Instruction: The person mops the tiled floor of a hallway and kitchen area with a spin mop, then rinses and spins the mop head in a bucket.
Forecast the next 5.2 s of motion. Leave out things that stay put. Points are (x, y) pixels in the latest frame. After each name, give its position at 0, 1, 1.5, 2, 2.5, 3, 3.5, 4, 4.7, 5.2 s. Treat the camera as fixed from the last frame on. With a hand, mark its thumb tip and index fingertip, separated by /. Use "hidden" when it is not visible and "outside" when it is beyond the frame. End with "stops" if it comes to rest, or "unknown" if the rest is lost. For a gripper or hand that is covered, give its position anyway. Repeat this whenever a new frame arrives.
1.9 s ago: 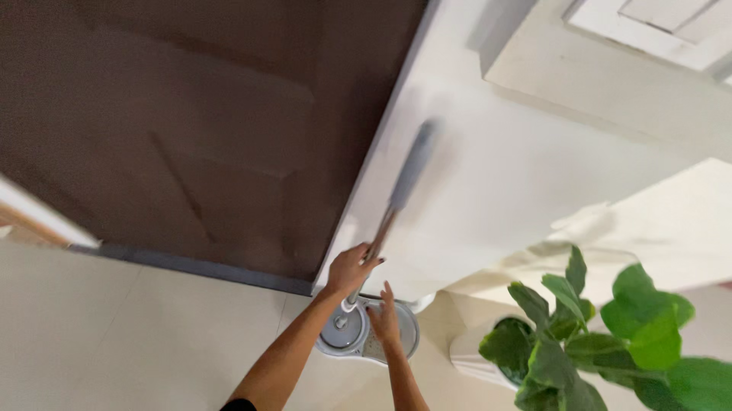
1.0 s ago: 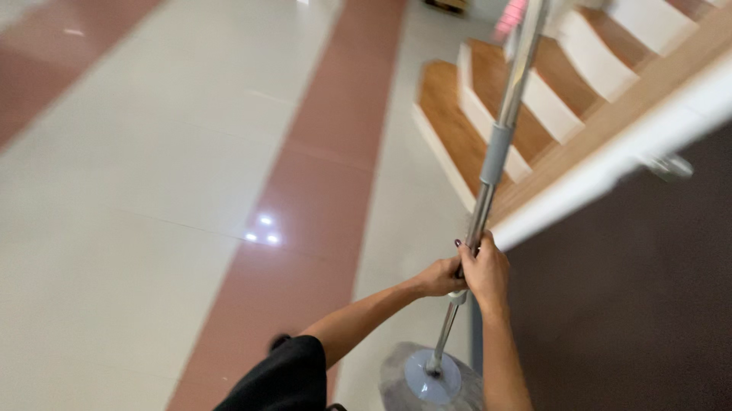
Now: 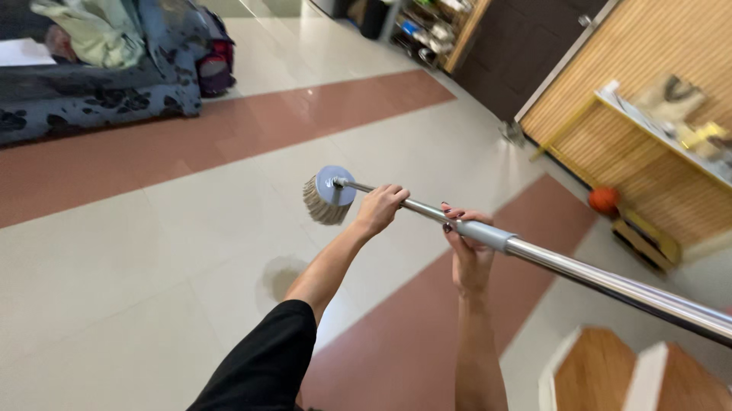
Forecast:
gray spin mop with metal handle: (426, 210) (419, 41) (406, 14) outside outside outside outside outside outside outside
left hand: (399, 202)/(402, 198) (411, 52)/(413, 46) (397, 29)/(398, 25) outside outside outside outside outside outside outside
right hand: (448, 229)/(462, 221) (430, 36)/(431, 31) (415, 3)/outside outside outside outside outside outside outside outside

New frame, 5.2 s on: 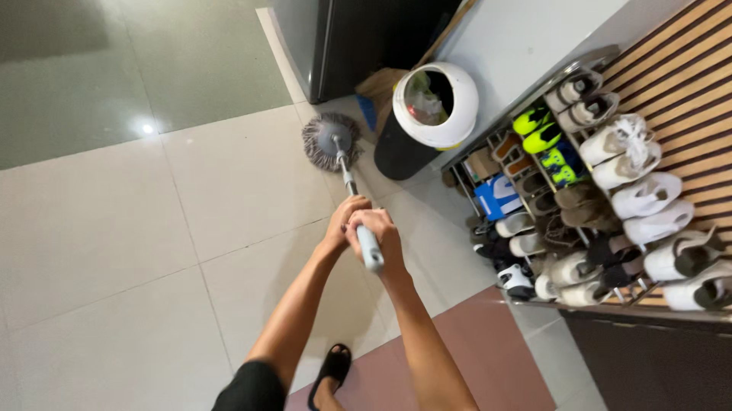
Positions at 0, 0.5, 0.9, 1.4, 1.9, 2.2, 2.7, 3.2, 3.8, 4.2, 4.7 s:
gray spin mop with metal handle: (349, 180) (362, 168) (356, 193) (359, 164) (379, 146) (389, 174) (379, 151) (375, 184) (424, 270) (446, 270) (420, 332)
left hand: (367, 224)/(366, 211) (376, 200)/(377, 188) (377, 241)/(373, 235) (383, 209)/(379, 195) (393, 187)/(390, 183) (416, 228)/(405, 226) (394, 196)/(390, 187) (397, 231)/(395, 220) (431, 308)/(429, 302) (453, 301)/(443, 298) (425, 349)/(413, 347)
right hand: (348, 230)/(353, 229) (367, 203)/(371, 201) (351, 266)/(372, 263) (361, 205)/(370, 210) (385, 191)/(391, 194) (407, 236)/(413, 240) (374, 199)/(386, 202) (385, 239)/(391, 242) (443, 340)/(449, 345) (467, 348)/(476, 351) outside

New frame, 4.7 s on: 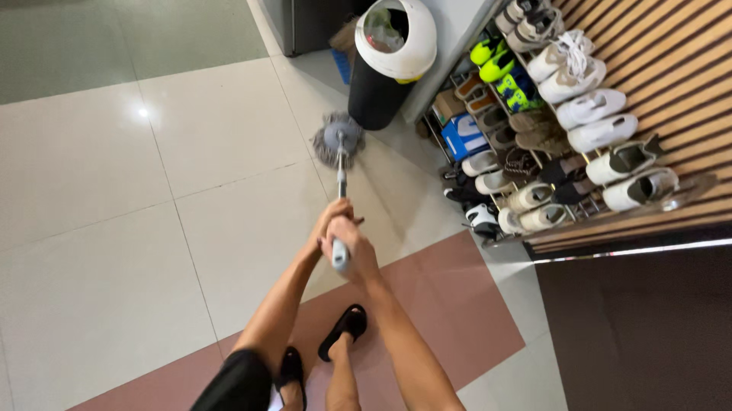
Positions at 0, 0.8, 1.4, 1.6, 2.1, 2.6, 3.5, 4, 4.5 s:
gray spin mop with metal handle: (342, 177) (393, 173) (442, 143) (449, 161) (446, 147) (396, 194) (361, 218) (351, 135) (374, 126)
left hand: (356, 211)/(346, 211) (394, 202)/(388, 207) (449, 188)/(444, 181) (448, 214)/(447, 205) (456, 188)/(456, 175) (420, 251)/(427, 239) (411, 294)/(413, 288) (391, 190)/(381, 187) (401, 178)/(397, 174)
right hand: (324, 242)/(334, 240) (373, 220)/(381, 223) (438, 186)/(445, 187) (445, 220)/(453, 219) (453, 184)/(457, 184) (425, 260)/(430, 261) (384, 280)/(393, 279) (376, 198)/(382, 194) (396, 177)/(401, 174)

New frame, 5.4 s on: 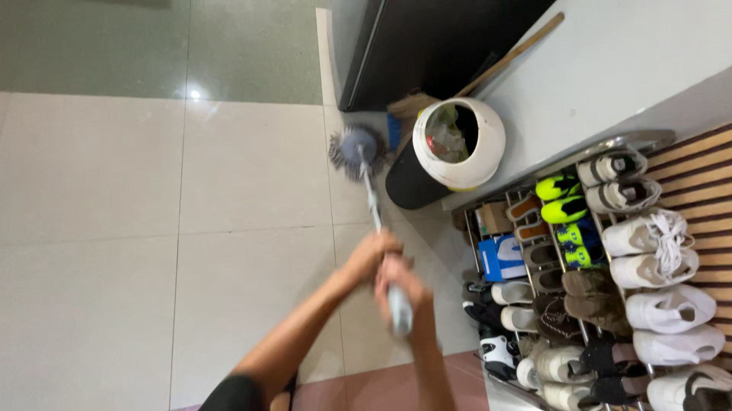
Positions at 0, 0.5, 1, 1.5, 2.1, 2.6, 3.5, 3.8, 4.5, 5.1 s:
gray spin mop with metal handle: (373, 200) (365, 171) (339, 243) (328, 260) (309, 203) (286, 153) (293, 98) (301, 94) (285, 145) (283, 334)
left hand: (399, 261)/(390, 257) (388, 226)/(384, 218) (377, 296)/(366, 297) (364, 311)/(358, 307) (343, 255)/(341, 248) (333, 175)/(323, 168) (341, 144)/(332, 146) (342, 142)/(337, 147) (342, 198)/(338, 184) (341, 409)/(340, 392)
right hand: (375, 281)/(381, 280) (367, 232)/(372, 233) (343, 318)/(349, 320) (340, 355)/(347, 356) (326, 279)/(329, 278) (306, 175)/(313, 185) (336, 154)/(337, 155) (340, 151)/(344, 155) (334, 192)/(332, 198) outside

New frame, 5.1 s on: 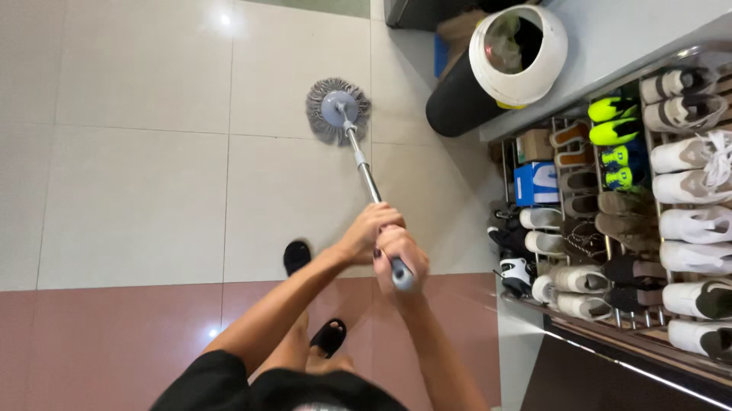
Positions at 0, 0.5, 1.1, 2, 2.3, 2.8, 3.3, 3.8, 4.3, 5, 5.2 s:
gray spin mop with metal handle: (360, 160) (306, 206) (230, 175) (140, 117) (193, 8) outside outside outside outside outside outside
left hand: (398, 242)/(399, 227) (360, 299)/(357, 294) (293, 272)/(290, 256) (199, 197)/(199, 194) (239, 78)/(237, 68) (289, 11)/(285, 6) outside outside outside outside outside
right hand: (381, 243)/(386, 249) (332, 336)/(337, 346) (256, 271)/(261, 278) (131, 212)/(134, 217) (202, 76)/(205, 79) outside outside outside outside outside outside

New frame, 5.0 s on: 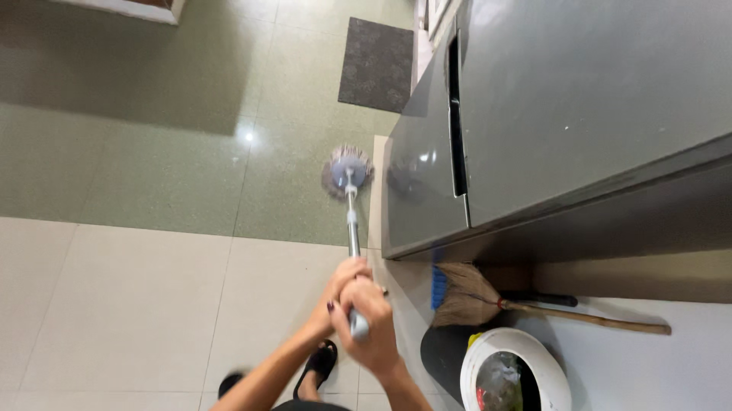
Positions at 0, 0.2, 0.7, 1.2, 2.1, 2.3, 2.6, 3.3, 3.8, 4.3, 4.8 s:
gray spin mop with metal handle: (352, 217) (348, 210) (333, 145) (310, 118) (283, 129) (264, 94) (240, 33) outside outside outside outside
left hand: (361, 290)/(362, 267) (370, 276)/(362, 257) (348, 208)/(348, 197) (351, 176)/(357, 158) (328, 181)/(322, 174) (313, 151)/(306, 140) (282, 72)/(275, 76) (288, 37)/(279, 37) outside outside outside
right hand: (336, 300)/(347, 308) (339, 285)/(345, 290) (318, 212)/(324, 216) (323, 156)/(324, 162) (300, 170)/(301, 179) (288, 143)/(292, 155) (245, 49)/(247, 56) (254, 9)/(257, 21) outside outside outside

